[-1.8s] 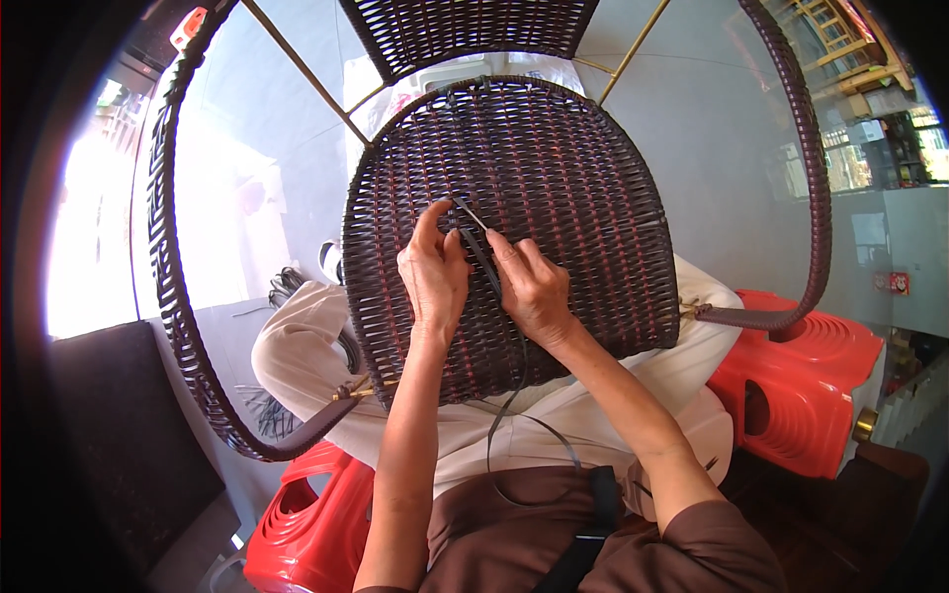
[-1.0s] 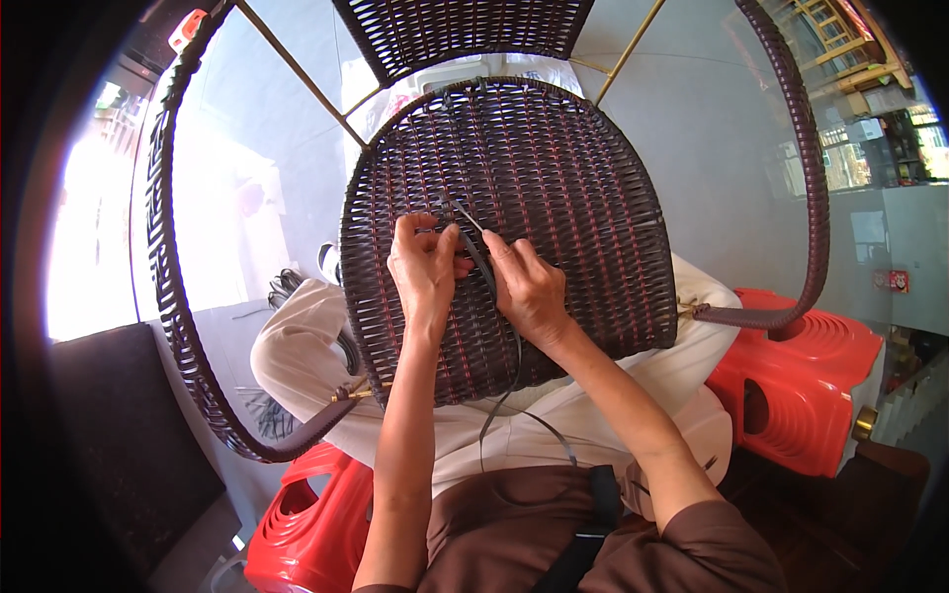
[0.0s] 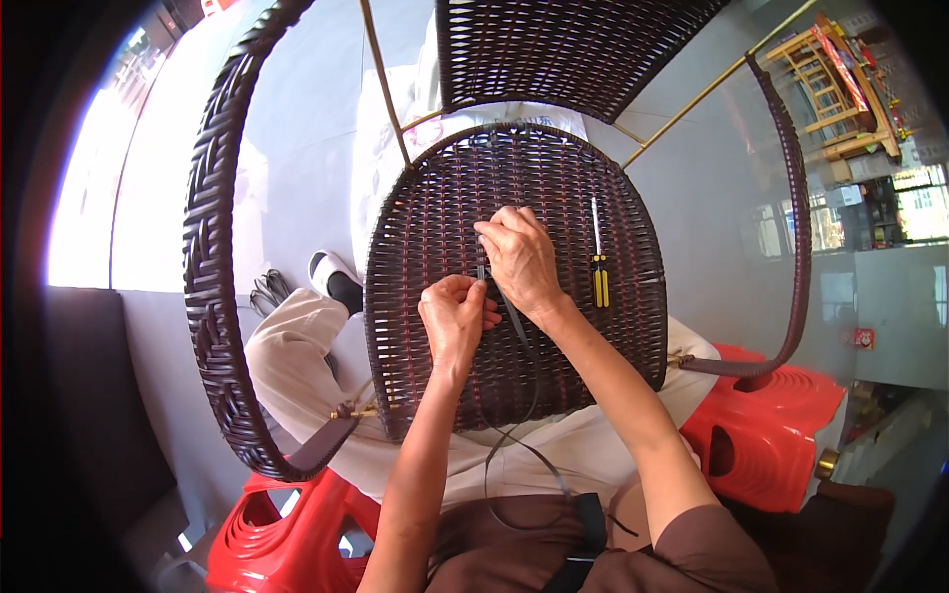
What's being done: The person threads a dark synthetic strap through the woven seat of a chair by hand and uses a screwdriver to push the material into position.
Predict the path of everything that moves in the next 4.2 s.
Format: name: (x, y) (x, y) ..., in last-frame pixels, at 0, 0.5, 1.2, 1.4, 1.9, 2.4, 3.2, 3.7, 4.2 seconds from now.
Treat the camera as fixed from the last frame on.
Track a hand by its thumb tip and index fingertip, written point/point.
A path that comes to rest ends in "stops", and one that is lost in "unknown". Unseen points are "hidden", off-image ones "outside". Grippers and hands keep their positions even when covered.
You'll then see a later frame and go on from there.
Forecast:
dark synthetic weaving strap: (535, 385) (534, 387) (538, 389) (480, 307) (456, 339) (488, 355) (527, 192) (536, 175) (539, 267)
left hand: (482, 280)/(485, 287) (483, 279)/(486, 287) (485, 292)/(490, 295) (487, 309)/(492, 304) (461, 352)/(478, 357) (456, 561)/(468, 544) (495, 154)/(511, 117) (516, 157)/(519, 130) (470, 235)/(460, 202)
right hand: (484, 235)/(481, 226) (481, 235)/(486, 233) (517, 150)/(510, 155) (537, 76)/(548, 76) (474, 202)/(483, 210) (516, 129)/(513, 142) (542, 241)/(542, 224) (505, 230)/(504, 209) (587, 228)/(578, 207)

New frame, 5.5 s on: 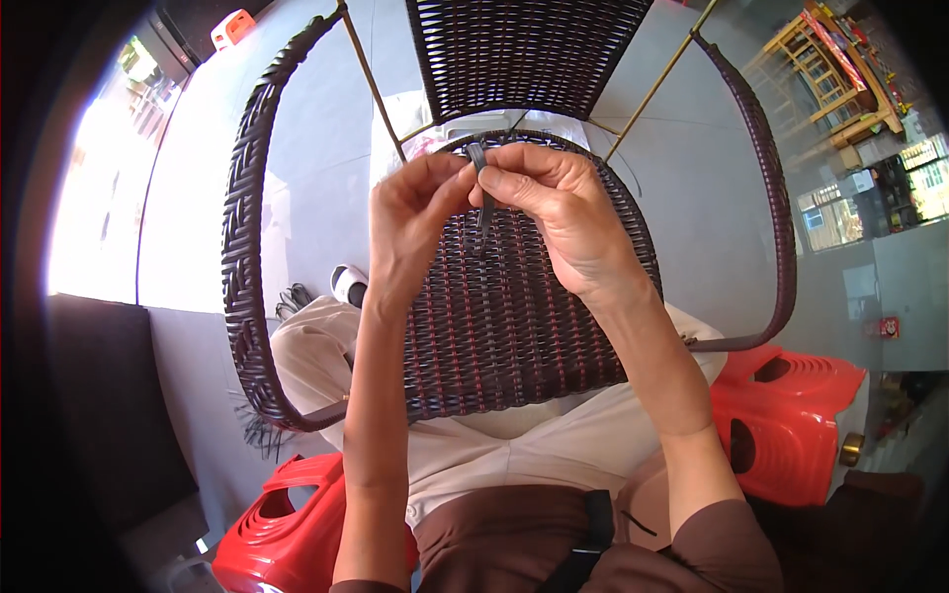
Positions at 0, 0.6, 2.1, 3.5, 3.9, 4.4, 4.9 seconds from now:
dark synthetic weaving strap: (480, 170) (446, 202) (440, 258) (478, 302) (481, 288) (504, 131) (472, 137)
left hand: (468, 174)/(473, 180) (464, 245)/(466, 224) (422, 289)/(445, 297) (481, 416)/(488, 416) (482, 402)/(493, 407) (481, 289)/(498, 292) (480, 283)/(497, 288)
right hand: (479, 181)/(466, 179) (449, 180)/(440, 174) (465, 266)/(470, 221) (468, 202)/(471, 209) (481, 184)/(483, 195) outside/(560, 9) (501, 208)/(501, 203)

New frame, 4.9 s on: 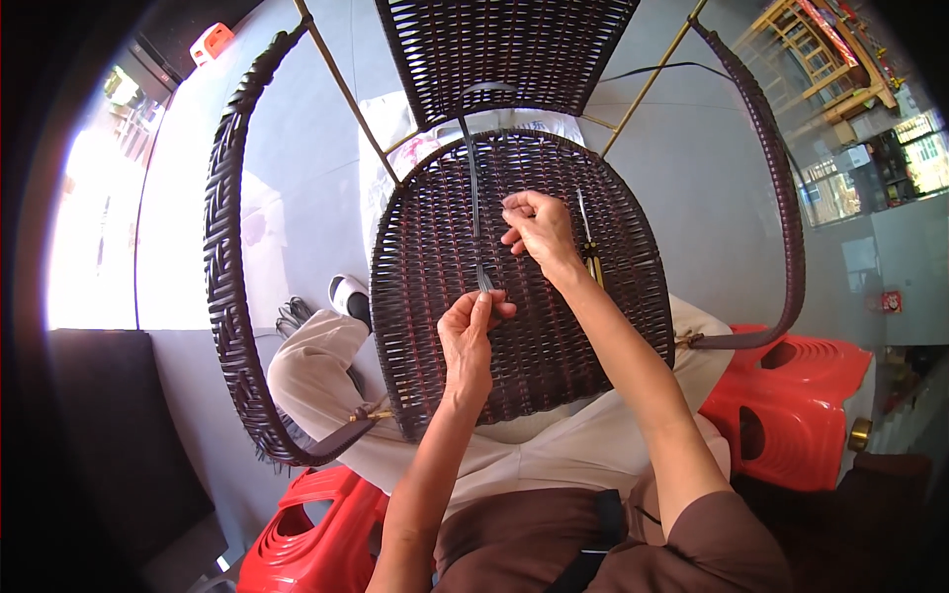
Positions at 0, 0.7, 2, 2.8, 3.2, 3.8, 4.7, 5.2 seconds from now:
dark synthetic weaving strap: (469, 141) (505, 204) (540, 105) (541, 104) (537, 115) (472, 131) (611, 364) (600, 401)
left hand: (486, 292)/(503, 296) (489, 293)/(502, 296) (481, 266)/(474, 266) (474, 276)/(466, 273) (462, 221)/(454, 219) (469, 215)/(461, 212) (553, 389)/(544, 387) (514, 432)/(517, 423)
right hand: (503, 212)/(502, 206) (471, 191)/(471, 201) (462, 183)/(462, 201) (452, 156)/(453, 173) (449, 162)/(450, 177) (470, 154)/(461, 162) (910, 213)/(896, 175) (932, 179)/(920, 151)

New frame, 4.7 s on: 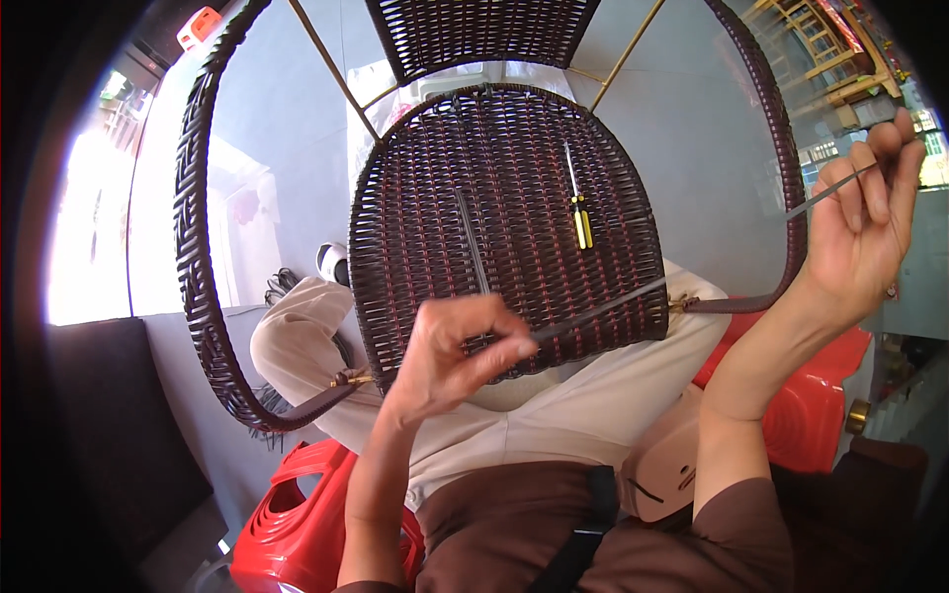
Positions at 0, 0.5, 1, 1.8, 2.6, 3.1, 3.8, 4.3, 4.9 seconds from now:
dark synthetic weaving strap: (593, 313) (583, 358) (567, 410) (506, 417) (495, 429) (448, 273) (495, 380) (504, 351) (502, 353)
yellow and black screwdriver: (577, 196) (577, 196) (577, 196) (577, 196) (577, 196) (577, 196) (568, 194) (488, 216) (482, 214)
left hand: (533, 347)/(524, 345) (498, 398)/(500, 387) (472, 448)/(475, 432) (480, 304)/(491, 299) (400, 252)/(418, 253) (457, 191)/(463, 196) (455, 206)/(451, 208) (454, 211)/(442, 201) (457, 211)/(448, 200)

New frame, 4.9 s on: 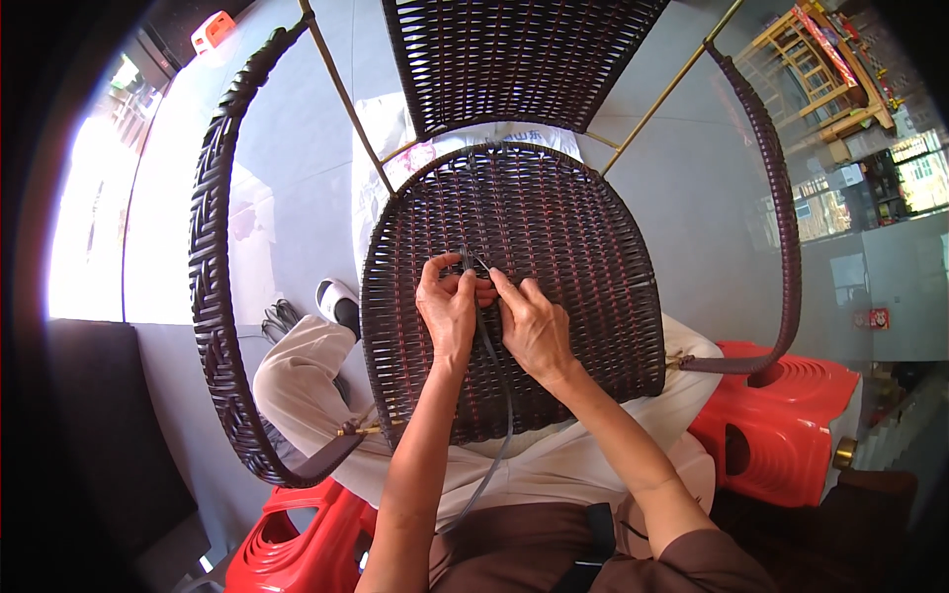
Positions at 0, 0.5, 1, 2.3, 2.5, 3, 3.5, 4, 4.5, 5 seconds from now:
dark synthetic weaving strap: (509, 408) (501, 415) (485, 410) (499, 421) (499, 419) (504, 416) stops
yellow and black screwdriver: (495, 276) (496, 279) (494, 280) (496, 281) (495, 283) (504, 271) (501, 272) (499, 274) (499, 273) (513, 261)
left hand: (470, 270)/(461, 257) (465, 267)/(459, 257) (452, 245)/(460, 261) (461, 254)/(471, 272) (461, 254)/(473, 273) (464, 257)/(476, 274) (466, 256)/(478, 272) (465, 254)/(477, 271) (465, 246)/(475, 265) (468, 255)/(479, 271)
right hand: (505, 301)/(498, 271) (507, 306)/(500, 275) (505, 307)/(500, 275) (508, 310)/(500, 278) (506, 307)/(500, 277) (510, 288)/(506, 264) (510, 300)/(501, 269) (511, 299)/(502, 268) (510, 296)/(502, 270) (518, 283)/(516, 258)

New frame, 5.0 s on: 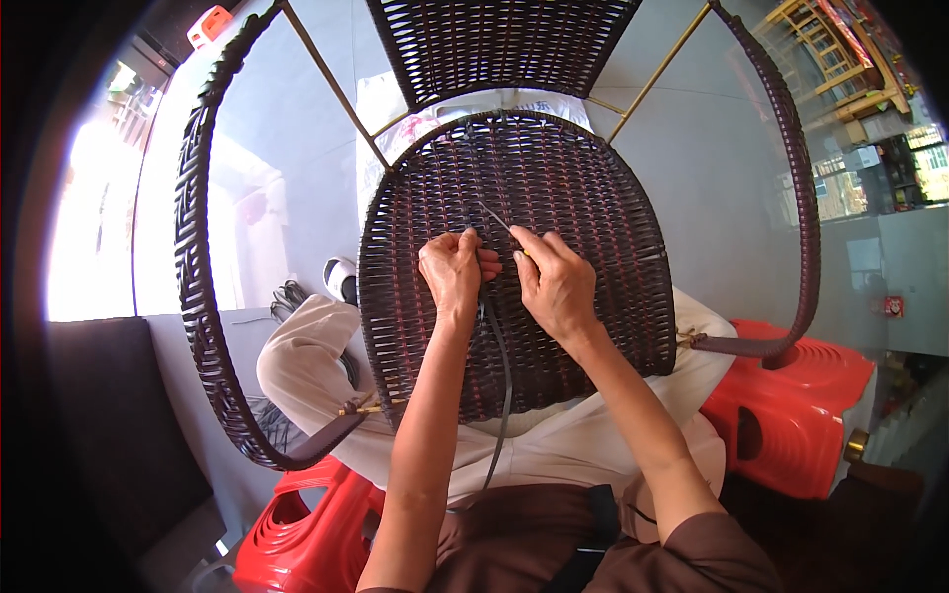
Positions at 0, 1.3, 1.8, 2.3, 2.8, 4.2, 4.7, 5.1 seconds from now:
left hand: (469, 227)/(482, 244) (468, 227)/(479, 240) (471, 227)/(482, 241) (469, 226)/(479, 242) (469, 225)/(479, 243) (467, 236)/(459, 213) stops
right hand: (521, 255)/(517, 230) (499, 252)/(502, 235) (508, 257)/(507, 224) (511, 248)/(508, 226) (504, 249)/(506, 241) (507, 263)/(504, 229) stops

